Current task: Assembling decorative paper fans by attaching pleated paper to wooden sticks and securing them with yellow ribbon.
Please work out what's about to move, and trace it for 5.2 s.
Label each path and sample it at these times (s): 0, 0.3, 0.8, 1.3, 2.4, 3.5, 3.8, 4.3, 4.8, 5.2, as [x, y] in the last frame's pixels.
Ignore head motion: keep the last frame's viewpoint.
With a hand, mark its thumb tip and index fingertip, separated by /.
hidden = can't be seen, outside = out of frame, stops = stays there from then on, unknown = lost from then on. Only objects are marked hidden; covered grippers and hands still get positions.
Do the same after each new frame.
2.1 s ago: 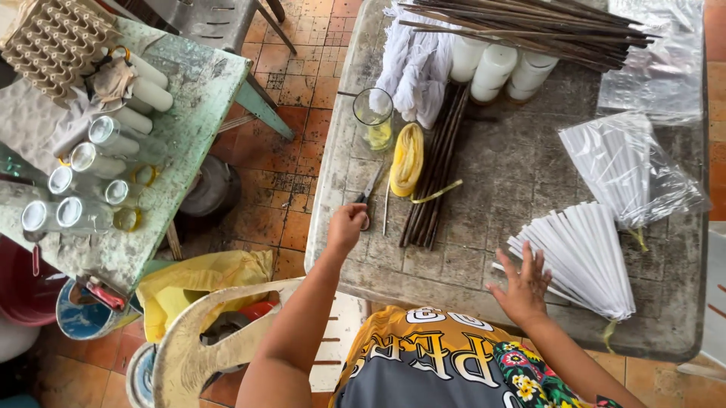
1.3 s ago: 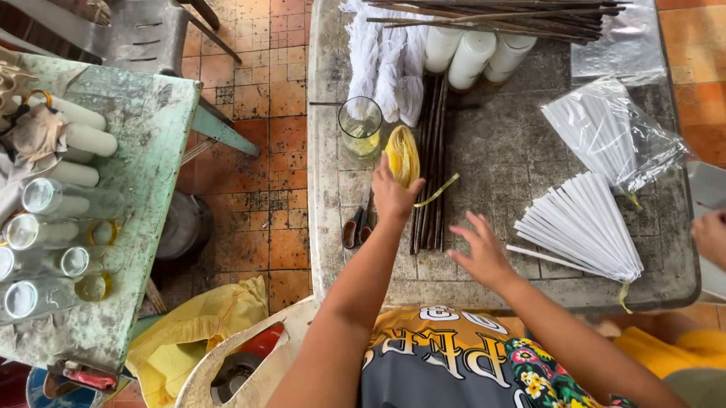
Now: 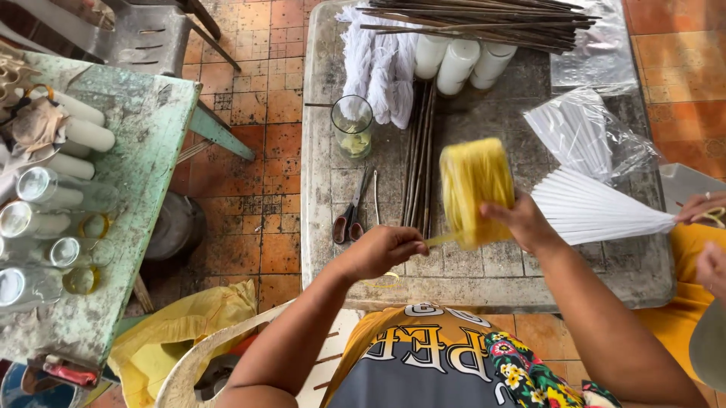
yellow ribbon bundle: [478, 190] [433, 244] [439, 280] [435, 212] [430, 223] [437, 247] [437, 243] [434, 238] stops
left hand: [424, 246]/[425, 251] [429, 220]/[427, 224] [402, 241]/[399, 247] [417, 226]/[413, 223] [421, 216]/[424, 212] [428, 261]/[432, 258] [432, 256]/[435, 249] [429, 255]/[425, 250] [418, 245]/[423, 229] [425, 248]/[426, 239]
right hand: [461, 206]/[468, 195] [448, 268]/[457, 250] [464, 300]/[452, 279] [432, 225]/[432, 219] [451, 241]/[426, 223] [452, 262]/[433, 246] [453, 258]/[432, 242] [448, 255]/[428, 235] [445, 251]/[424, 236] [447, 248]/[427, 236]

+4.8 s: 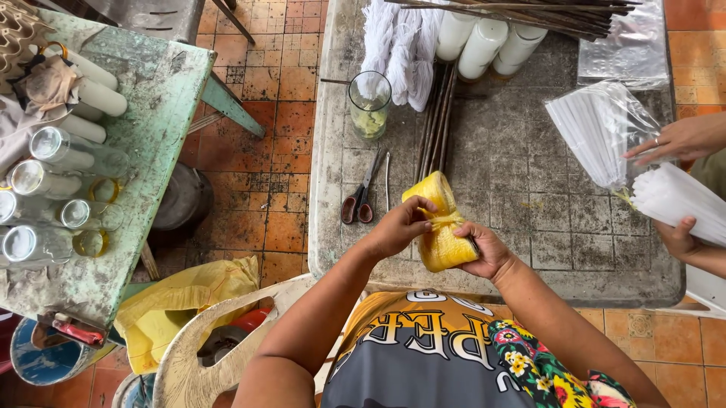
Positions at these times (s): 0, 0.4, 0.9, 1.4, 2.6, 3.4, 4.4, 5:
yellow ribbon bundle: [440, 222] [444, 221] [447, 217] [462, 216] [451, 229] [455, 231] [372, 171] [376, 170]
thin white wick piece: [388, 181] [388, 181] [388, 181] [386, 181] [355, 171] hidden hidden hidden
left hand: [430, 227]/[435, 212] [436, 231]/[438, 222] [430, 228]/[426, 226] [394, 202]/[383, 199] [362, 176]/[362, 173] [348, 131]/[342, 121] [353, 188]/[349, 172] [404, 201]/[405, 187]
right hand: [456, 235]/[435, 220] [458, 232]/[438, 220] [457, 231]/[458, 214] [469, 221]/[462, 218] [454, 233]/[450, 232] [458, 234]/[454, 237] [362, 208]/[381, 173] [530, 273]/[539, 263]

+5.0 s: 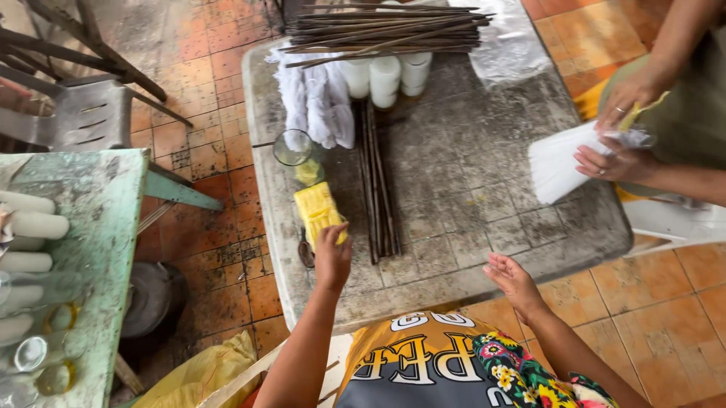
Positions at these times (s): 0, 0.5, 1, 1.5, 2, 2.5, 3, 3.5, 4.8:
white stick bundle in clear plastic bag: [571, 161] [571, 161] [567, 222] [549, 222] [574, 235] [543, 290] [546, 314] [522, 324] outside
left hand: [349, 236]/[346, 223] [458, 271]/[436, 234] [509, 230]/[481, 193] [525, 221]/[489, 220] [515, 270]/[474, 217] [488, 282]/[469, 245] [474, 282]/[464, 245] [452, 295]/[443, 291] [478, 287]/[469, 272]
right hand: [482, 267]/[490, 253] [528, 270]/[575, 238] [542, 213]/[554, 221] [521, 225]/[526, 213] [495, 272]/[511, 226] [481, 290]/[485, 240] [478, 296]/[480, 247] [475, 290]/[471, 256] [463, 313]/[458, 303]

